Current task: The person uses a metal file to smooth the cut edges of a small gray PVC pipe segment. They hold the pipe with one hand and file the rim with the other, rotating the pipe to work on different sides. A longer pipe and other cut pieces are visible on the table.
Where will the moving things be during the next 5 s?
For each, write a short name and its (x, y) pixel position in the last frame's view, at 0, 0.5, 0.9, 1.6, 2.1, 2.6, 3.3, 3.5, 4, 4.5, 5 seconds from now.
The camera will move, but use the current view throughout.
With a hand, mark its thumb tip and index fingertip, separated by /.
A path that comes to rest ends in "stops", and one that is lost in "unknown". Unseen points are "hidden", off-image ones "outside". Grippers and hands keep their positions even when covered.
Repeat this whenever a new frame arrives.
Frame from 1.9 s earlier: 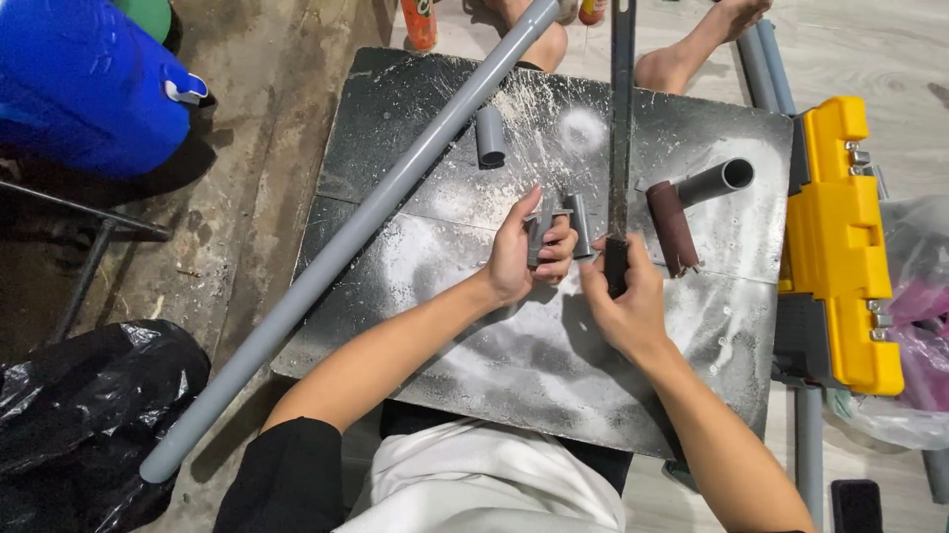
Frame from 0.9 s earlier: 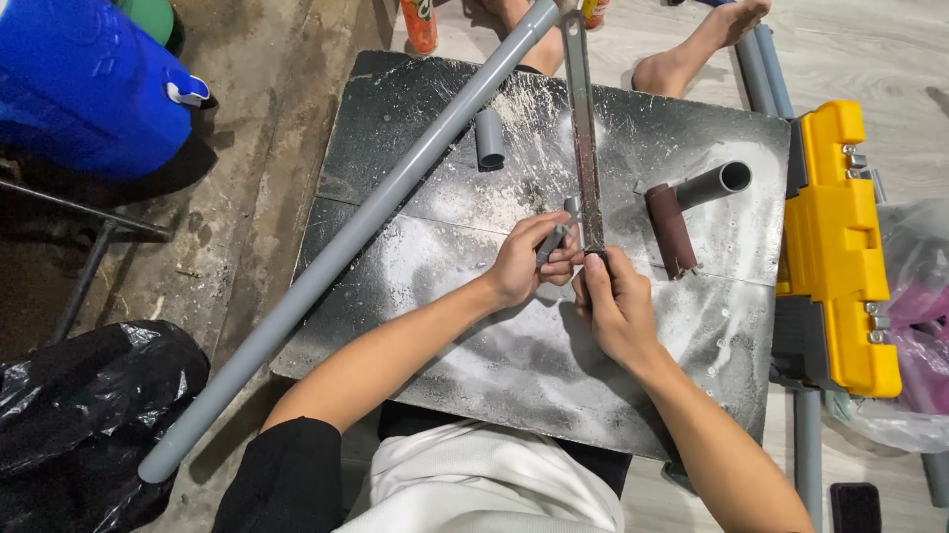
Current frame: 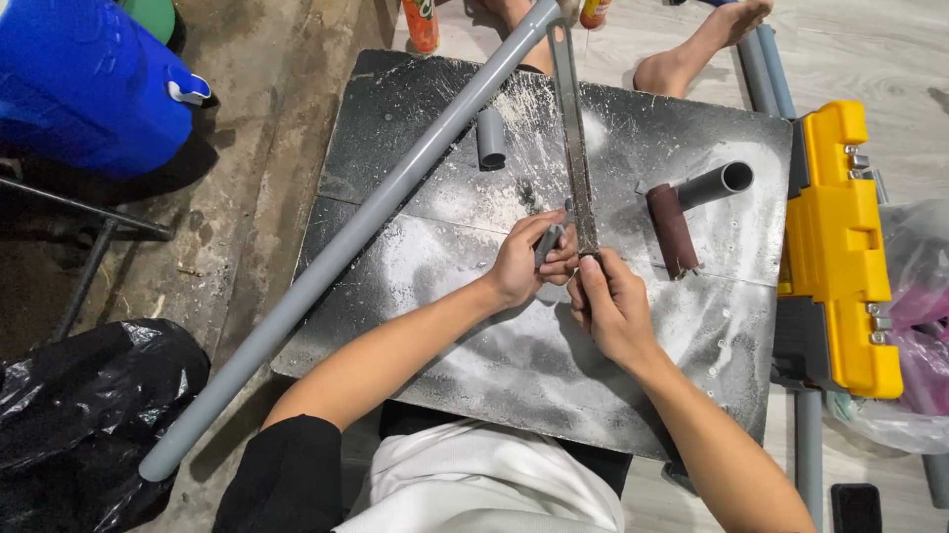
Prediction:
long flat metal file with black handle: (574, 150) (571, 152) (571, 160) (570, 165) (576, 158) (582, 153) (607, 142) (597, 143) (576, 152) (590, 142) (588, 140)
left hand: (558, 210)/(561, 239) (559, 212)/(559, 239) (560, 215)/(560, 241) (555, 219)/(550, 248) (563, 223)/(558, 255) (568, 218)/(567, 253) (576, 220)/(577, 250) (577, 215)/(574, 248) (575, 215)/(566, 245) stops
right hand: (594, 260)/(571, 269) (584, 261)/(569, 275) (578, 266)/(566, 286) (571, 267)/(562, 292) (576, 261)/(566, 284) (583, 256)/(567, 276) (607, 254)/(583, 269) (605, 251)/(586, 273) (599, 252)/(590, 281) (604, 247)/(586, 267) (601, 244)/(581, 263)

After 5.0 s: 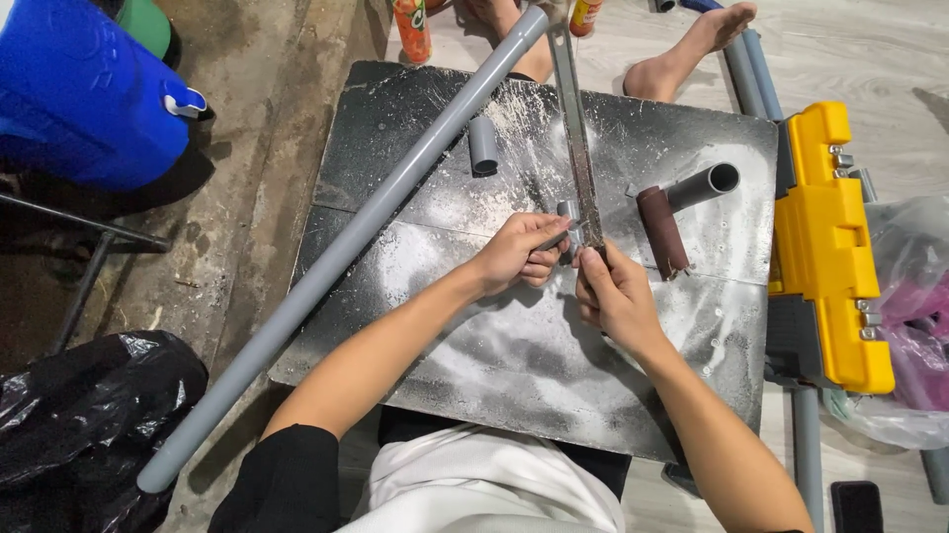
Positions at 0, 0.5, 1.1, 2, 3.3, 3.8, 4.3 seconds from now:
long flat metal file with black handle: (578, 148) (574, 154) (578, 154) (586, 153) (565, 163) (563, 161) (547, 171)
left hand: (563, 216)/(561, 246) (565, 217)/(561, 247) (567, 217)/(562, 248) (565, 216)/(564, 248) (553, 221)/(563, 271) (527, 204)/(557, 245) (523, 202)/(557, 240)
right hand: (593, 248)/(575, 268) (590, 250)/(579, 270) (591, 251)/(582, 273) (596, 250)/(579, 275) (578, 255)/(561, 266) (576, 262)/(557, 268) (567, 268)/(553, 278)

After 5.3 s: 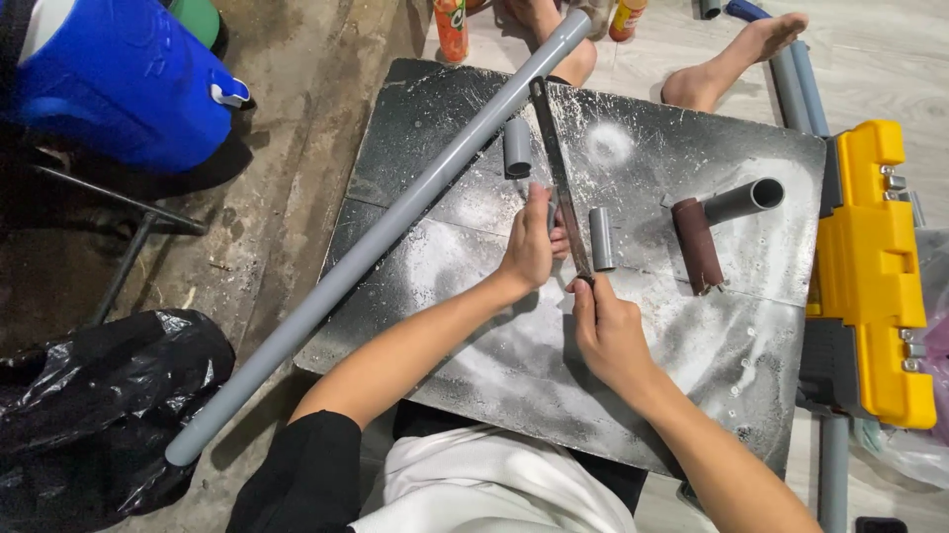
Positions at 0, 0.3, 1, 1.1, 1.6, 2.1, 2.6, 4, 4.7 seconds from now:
long flat metal file with black handle: (564, 190) (563, 191) (582, 183) (573, 186) (581, 182) (584, 195) (576, 187) (587, 193) (576, 200)
small gray PVC pipe segment: (550, 215) (549, 204) (572, 224) (563, 210) (571, 220) (575, 224) hidden hidden hidden
left hand: (535, 185)/(567, 224) (529, 172)/(563, 213) (564, 204)/(580, 252) (546, 186)/(569, 235) (561, 195)/(572, 249) (566, 208)/(575, 250) (554, 192)/(568, 247) (580, 202)/(579, 245) (555, 191)/(565, 219)

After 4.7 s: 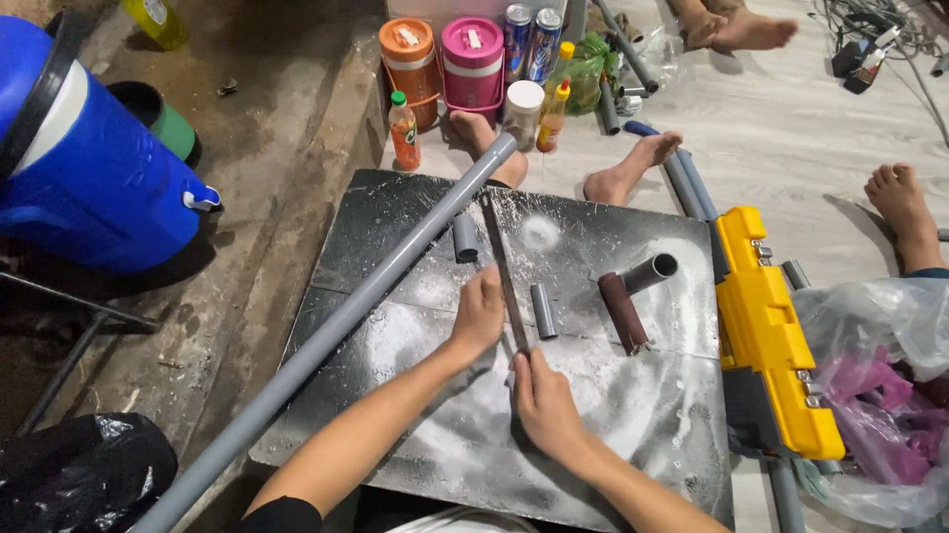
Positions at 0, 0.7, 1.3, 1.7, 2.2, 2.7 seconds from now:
left hand: (488, 274)/(501, 297) (503, 279)/(517, 307) (493, 278)/(505, 316) (492, 276)/(510, 315) (487, 272)/(498, 320) (502, 285)/(518, 319)

